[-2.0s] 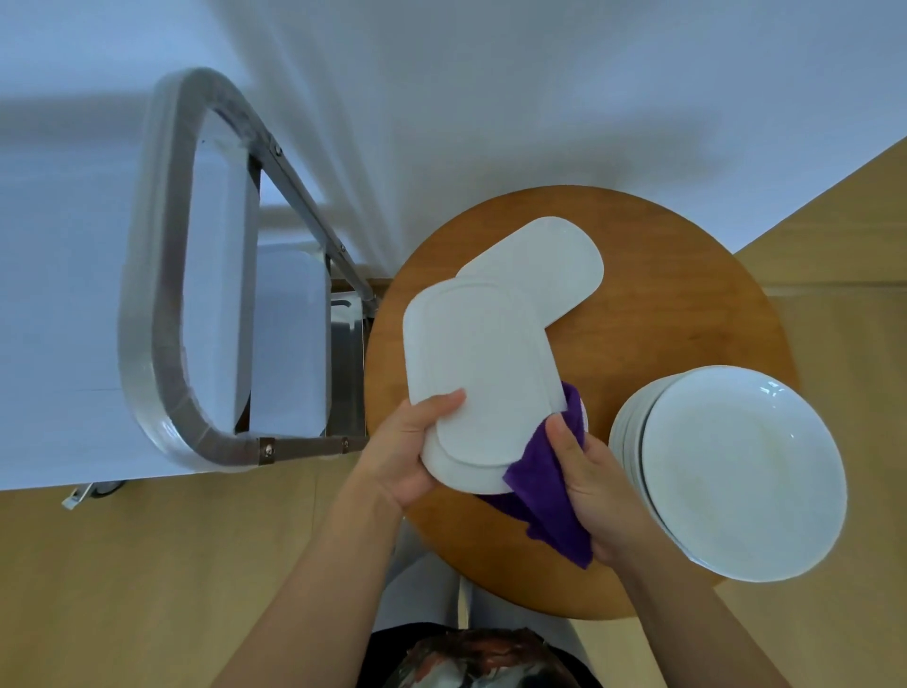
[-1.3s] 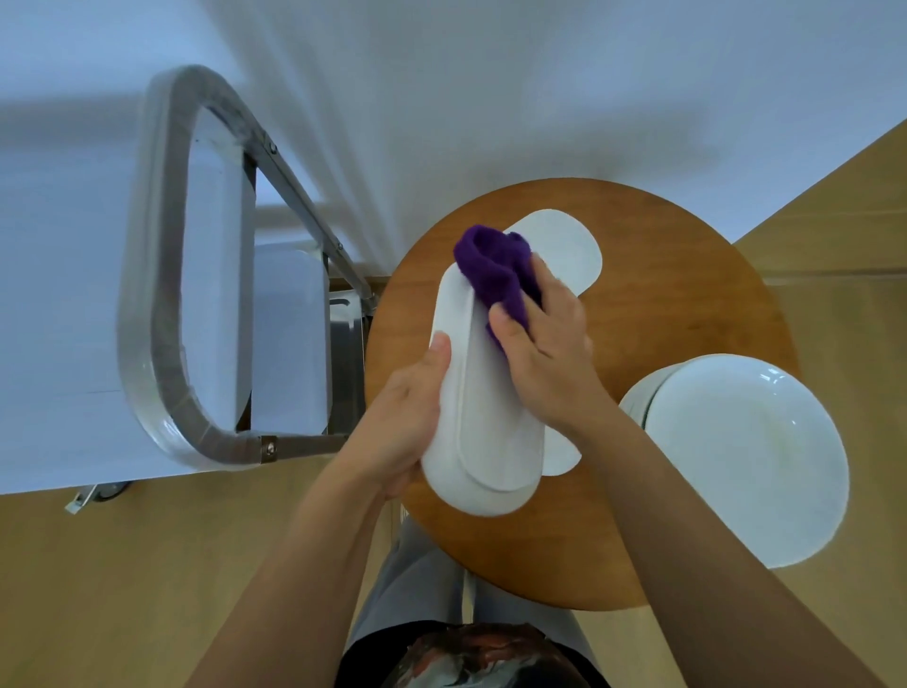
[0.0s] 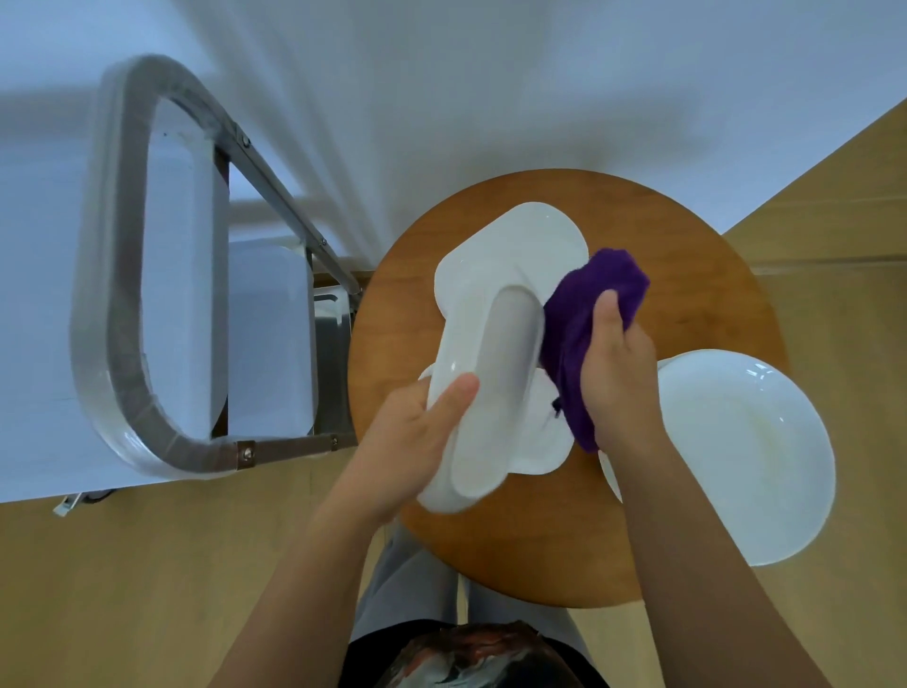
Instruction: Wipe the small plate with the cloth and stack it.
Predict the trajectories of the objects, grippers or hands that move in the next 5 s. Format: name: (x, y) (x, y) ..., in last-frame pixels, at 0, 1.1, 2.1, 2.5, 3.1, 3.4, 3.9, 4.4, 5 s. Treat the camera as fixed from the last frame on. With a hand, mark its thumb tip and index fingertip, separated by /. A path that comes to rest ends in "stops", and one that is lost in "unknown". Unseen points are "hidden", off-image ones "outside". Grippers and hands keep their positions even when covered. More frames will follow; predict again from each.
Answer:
purple cloth: (584, 326) (627, 322) (599, 352) (602, 380) (563, 458) (594, 452) (540, 389) (499, 396) (477, 429)
small white oblong plate: (482, 386) (522, 274) (511, 265) stops
small white oblong plate: (536, 433) (536, 433) (536, 433) (503, 387) (472, 397) (433, 388) (414, 397) (446, 390) (463, 387)
left hand: (471, 374)/(481, 386) (452, 284)/(458, 293) (415, 397)/(407, 402) (410, 395)/(410, 404) (423, 355)/(443, 376) (384, 366)/(426, 372) (387, 370)/(445, 379) (403, 359)/(455, 379) (415, 346)/(455, 389)
right hand: (612, 285)/(573, 316) (638, 292)/(644, 304) (609, 322)/(608, 330) (610, 355)/(603, 361) (580, 423)/(577, 421) (598, 433)/(606, 427) (521, 374)/(581, 346) (458, 387)/(486, 357) (438, 457)/(427, 455)

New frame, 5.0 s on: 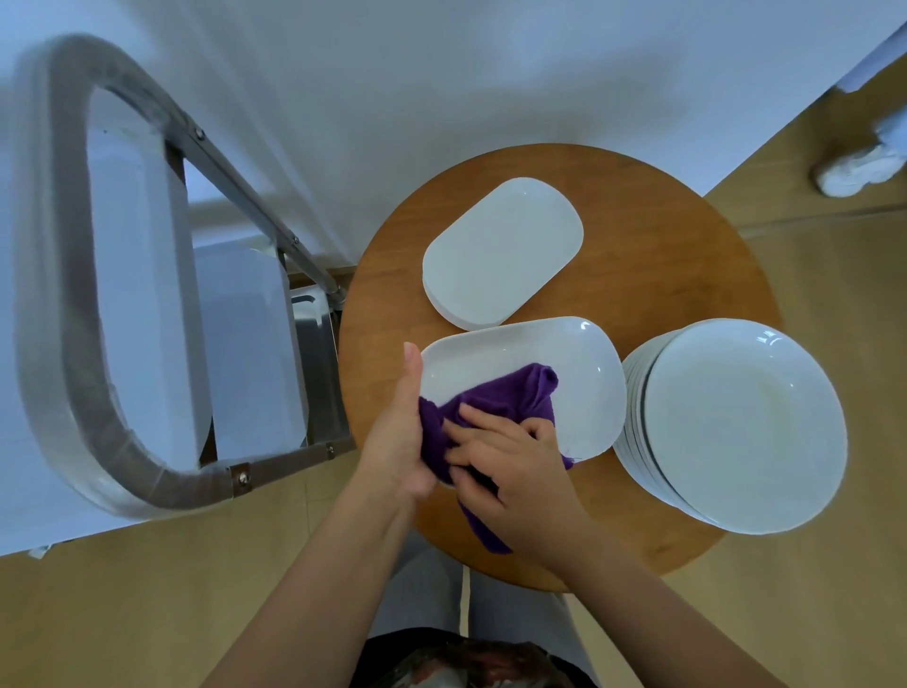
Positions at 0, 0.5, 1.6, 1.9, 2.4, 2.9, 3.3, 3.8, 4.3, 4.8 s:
purple cloth: (492, 426) (511, 401) (476, 435) (505, 418) (551, 405) (526, 417) (514, 481) (505, 367) (467, 436) (544, 389)
small white oblong plate: (522, 397) (497, 394) (511, 464) (503, 452) (474, 418) (486, 393) (467, 345) (522, 364) (511, 370) (480, 367)
left hand: (417, 345)/(460, 385) (390, 341)/(447, 359) (437, 373)/(458, 415) (428, 376)/(442, 409) (365, 354)/(390, 371) (371, 376)/(404, 378) (351, 326)/(386, 325) (424, 331)/(458, 329) (395, 348)/(447, 364) (373, 325)/(408, 333)
right hand: (454, 461)/(440, 459) (489, 443)/(477, 416) (437, 421)/(450, 382) (468, 412)/(481, 375) (525, 367)/(544, 349) (527, 378)/(548, 367) (492, 447)/(525, 408) (514, 327)/(534, 286) (447, 428)/(424, 390) (549, 397)/(565, 353)

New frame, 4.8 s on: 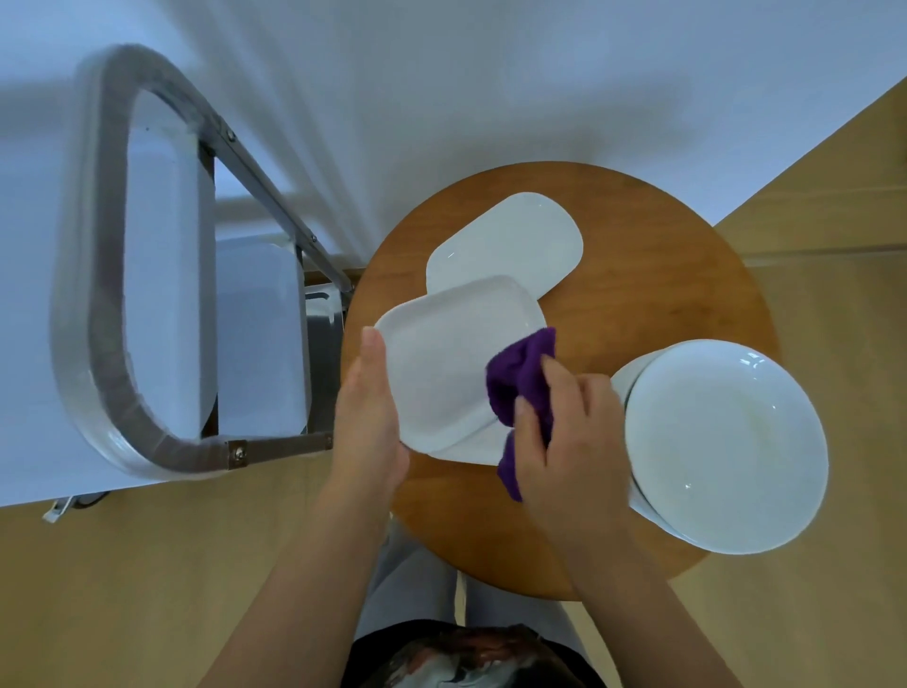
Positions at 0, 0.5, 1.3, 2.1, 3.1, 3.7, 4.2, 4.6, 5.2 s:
purple cloth: (520, 390) (508, 382) (572, 419) (463, 403) (499, 356) (512, 360) (567, 361) (487, 379) (528, 319)
small white oblong plate: (461, 365) (501, 351) (453, 359) (478, 438) (473, 347) (461, 351) (477, 359) (450, 326) (497, 353)
left hand: (365, 318)/(399, 329) (443, 318)/(468, 320) (378, 363)/(403, 342) (419, 339)/(483, 364) (419, 349)/(457, 337) (388, 348)/(439, 320) (386, 363)/(420, 348) (465, 282)/(484, 321) (442, 327)/(467, 319)
right hand: (523, 398)/(542, 358) (470, 423)/(487, 379) (554, 379)/(568, 355) (427, 382)/(426, 297) (444, 322)/(491, 283) (499, 330)/(550, 305) (575, 310)/(588, 308) (465, 379)/(482, 322) (497, 317)/(537, 287)

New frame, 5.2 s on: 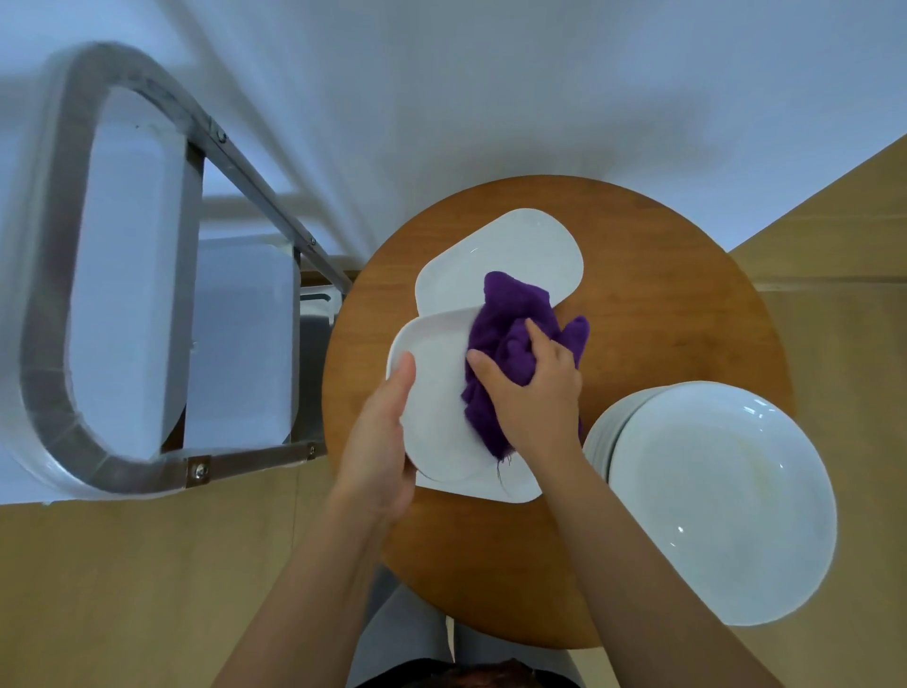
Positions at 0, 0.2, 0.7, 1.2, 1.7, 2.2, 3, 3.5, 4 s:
purple cloth: (513, 348) (491, 351) (541, 342) (585, 338) (575, 351) (564, 425) (526, 487) (518, 485) (501, 408)
small white oblong plate: (468, 390) (489, 381) (507, 311) (495, 266) (497, 276) stops
small white oblong plate: (489, 484) (489, 484) (489, 484) (489, 484) (489, 484) (464, 434) (458, 447) (459, 446) (404, 448)
left hand: (408, 359)/(439, 350) (425, 348)/(464, 343) (423, 289)/(468, 279) (420, 269)/(402, 267) (405, 330)/(388, 327) (399, 406)/(391, 418) (409, 420)/(409, 421) (420, 385)/(439, 400) (360, 373)/(399, 400)
right hand: (479, 344)/(527, 313) (456, 364)/(482, 332) (535, 349)/(544, 342) (571, 324)/(594, 313) (563, 338)/(584, 329) (557, 408)/(577, 401) (523, 469)/(539, 467) (528, 464)/(537, 466) (459, 399)/(564, 385)

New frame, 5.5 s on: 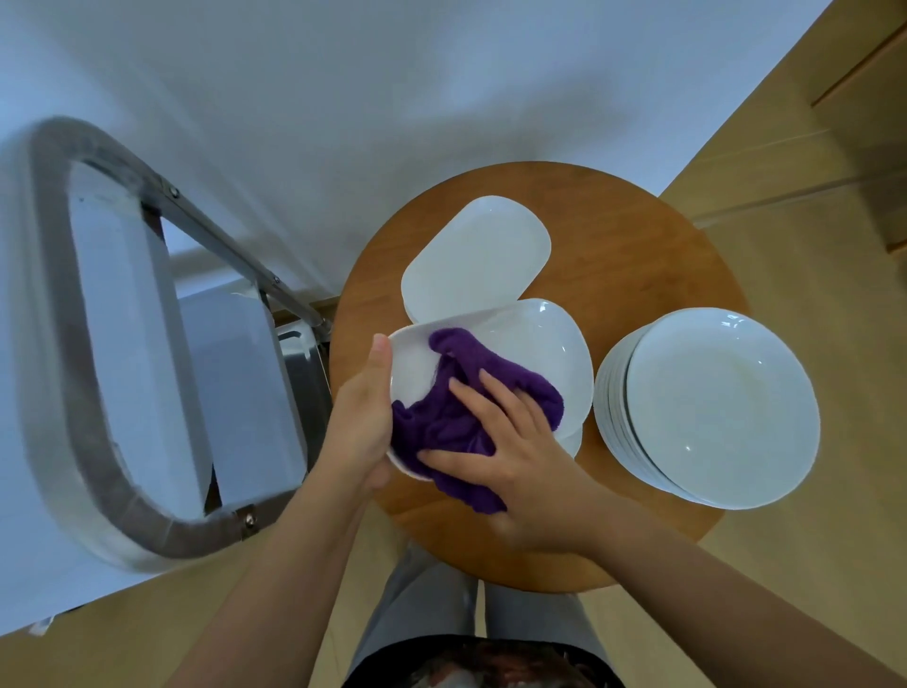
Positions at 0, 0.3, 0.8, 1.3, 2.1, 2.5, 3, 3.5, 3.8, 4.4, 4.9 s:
purple cloth: (468, 411) (511, 441) (527, 465) (517, 445) (499, 377) (535, 348) (541, 430) (576, 413) (559, 499) (575, 446) (500, 450)
small white oblong plate: (492, 386) (487, 430) (490, 394) (498, 373) (544, 475) (543, 432) (515, 402) (498, 381) (527, 390) (491, 395) (520, 428)
left hand: (381, 331)/(414, 351) (397, 343)/(424, 375) (364, 286)/(416, 314) (403, 365)/(426, 361) (479, 421)/(500, 417) (453, 410)/(475, 401) (409, 382)/(425, 378) (449, 385)/(451, 364) (456, 414)/(427, 341) (440, 384)/(443, 369) (463, 391)/(499, 404)
right hand: (467, 504)/(418, 442) (526, 536)/(477, 460) (513, 489)/(503, 456) (519, 511)/(494, 462) (476, 421)/(450, 301) (499, 345)/(542, 274) (503, 424)/(549, 359) (539, 403)/(575, 354) (537, 466)/(538, 465) (567, 411)/(535, 392) (471, 565)/(462, 418)

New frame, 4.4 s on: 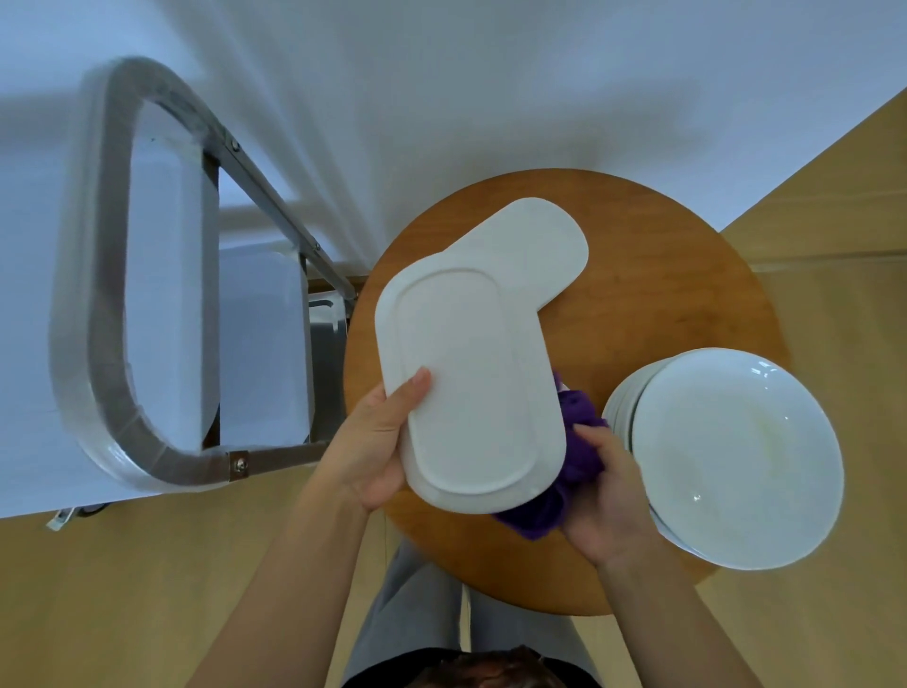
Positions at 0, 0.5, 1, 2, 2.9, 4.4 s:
purple cloth: (564, 461) (480, 445) (497, 413) (533, 427) (484, 438) (592, 439)
small white oblong plate: (471, 383) (494, 416) (472, 485) (487, 416) (471, 382) (489, 388)
left hand: (437, 369)/(448, 358) (459, 381)/(492, 401) (470, 397)/(480, 458) (442, 351)/(480, 371) (446, 336)/(469, 378) (371, 344)/(406, 366)
right hand: (563, 424)/(536, 399) (431, 552)/(448, 405) (452, 467)/(478, 332) (526, 397)/(535, 382) (435, 479)/(470, 366) (607, 376)/(617, 382)

